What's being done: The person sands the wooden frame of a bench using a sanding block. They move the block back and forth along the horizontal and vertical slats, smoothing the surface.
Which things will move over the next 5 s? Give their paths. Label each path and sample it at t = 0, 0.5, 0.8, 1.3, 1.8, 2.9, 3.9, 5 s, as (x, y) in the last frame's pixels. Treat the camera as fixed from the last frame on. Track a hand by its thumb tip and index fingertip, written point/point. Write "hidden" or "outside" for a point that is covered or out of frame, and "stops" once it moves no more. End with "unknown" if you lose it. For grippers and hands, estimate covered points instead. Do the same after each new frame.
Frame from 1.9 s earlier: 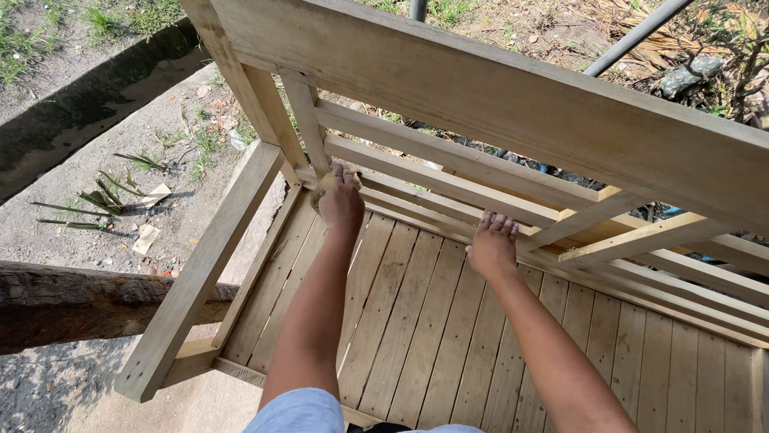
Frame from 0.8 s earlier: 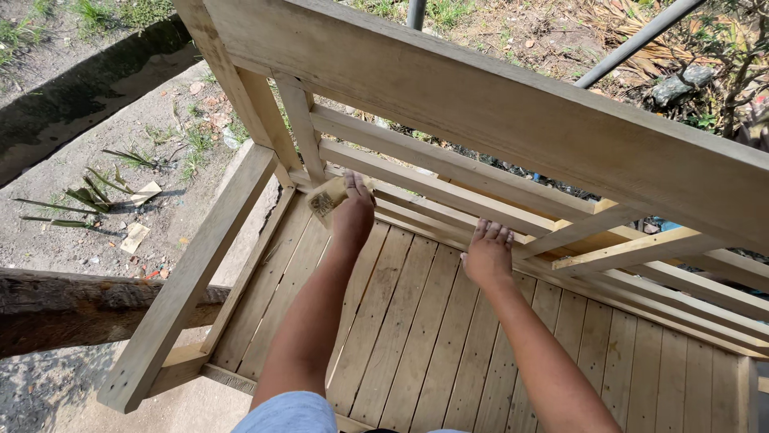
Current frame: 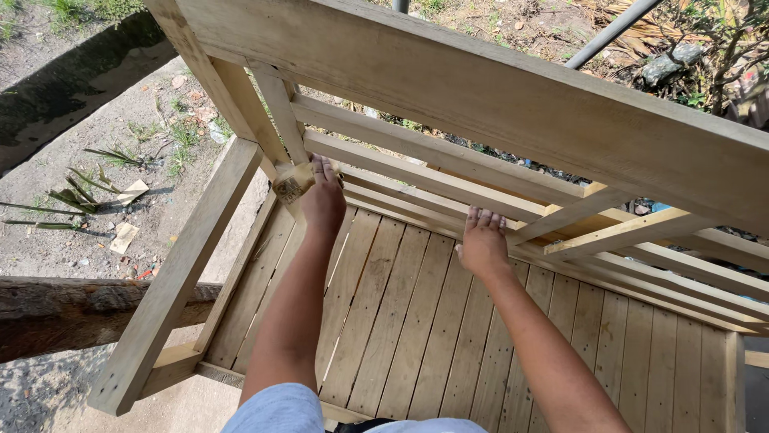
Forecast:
tan sandpaper sheet: (297, 186) (390, 207) (313, 194) (376, 203) (388, 196) (399, 203) (340, 174) (357, 184)
left hand: (340, 181)/(327, 157) (431, 216)/(431, 191) (359, 180)/(349, 157) (410, 209)/(415, 181) (402, 187)/(393, 185) (413, 197)/(398, 187) (355, 170)/(351, 166) (347, 168)/(334, 165)
right hand: (459, 246)/(477, 205) (490, 250)/(493, 212) (503, 255)/(498, 224) (541, 261)/(534, 249) (442, 207)/(432, 190) (438, 213)/(433, 197) stops

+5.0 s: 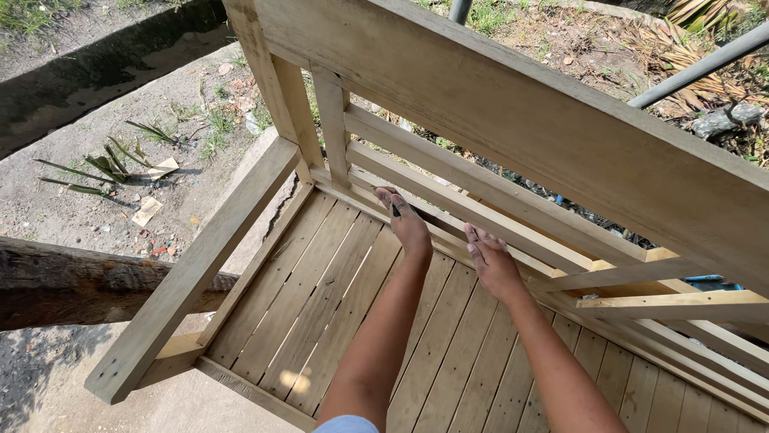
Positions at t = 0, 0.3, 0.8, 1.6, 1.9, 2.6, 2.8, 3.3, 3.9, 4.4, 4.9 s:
tan sandpaper sheet: (389, 200) (378, 199) (438, 226) (409, 216) (437, 228) (384, 210) (439, 229) (427, 220) (463, 249) (446, 231) (450, 234)
left hand: (382, 182)/(368, 176) (382, 190)/(368, 185) (435, 216)/(413, 210) (411, 211)/(415, 202) (437, 217)/(417, 211) (395, 196)/(389, 190) (458, 222)/(433, 210) (456, 214)/(423, 203) (494, 284)/(511, 260) (470, 271)/(493, 260) (471, 271)/(492, 262)
right hand: (469, 246)/(464, 226) (468, 245)/(464, 226) (516, 251)/(510, 244) (519, 257)/(512, 246) (518, 259)/(511, 245) (516, 258)/(509, 247) (515, 261)/(508, 249) (513, 258)/(508, 250) (560, 276)/(554, 274) (555, 277)/(555, 282) (550, 276)/(550, 281)

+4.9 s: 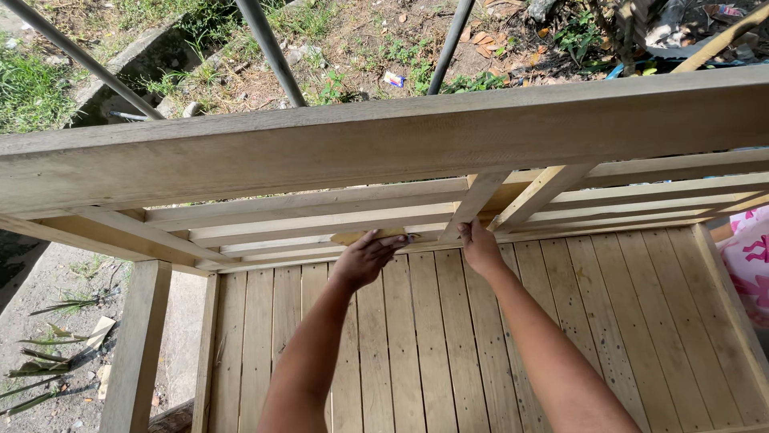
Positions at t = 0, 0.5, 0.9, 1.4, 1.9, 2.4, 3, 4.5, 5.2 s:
tan sandpaper sheet: (358, 238) (387, 235) (361, 240) (354, 243) (382, 239) (365, 249) (264, 289) (346, 270) (305, 274)
left hand: (395, 258)/(406, 240) (415, 259)/(427, 238) (397, 256)/(409, 239) (397, 258)/(410, 241) (407, 259)/(421, 241) (405, 262)/(413, 242) (304, 258)/(290, 251) (380, 243)/(372, 236) (340, 249)/(325, 237)
right hand: (459, 221)/(464, 223) (458, 221)/(465, 221) (459, 224)/(461, 223) (455, 225)/(461, 225) (456, 224)/(463, 226) (456, 224)/(461, 225) (451, 267)/(463, 228) (464, 269)/(456, 233) (456, 263)/(475, 227)

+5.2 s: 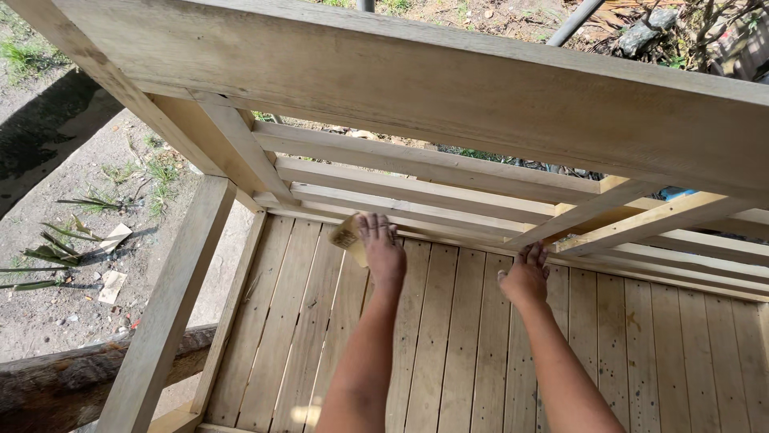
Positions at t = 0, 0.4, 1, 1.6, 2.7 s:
tan sandpaper sheet: (352, 237) (303, 221) (276, 271) (306, 218) (309, 213)
left hand: (393, 223)/(381, 207) (347, 218)/(347, 204) (297, 248)/(285, 233) (300, 215)/(313, 206) (309, 205)/(304, 198)
right hand: (500, 271)/(530, 240) (466, 261)/(479, 231) (394, 235)/(394, 212) (377, 225)/(373, 211) (392, 249)/(374, 207)

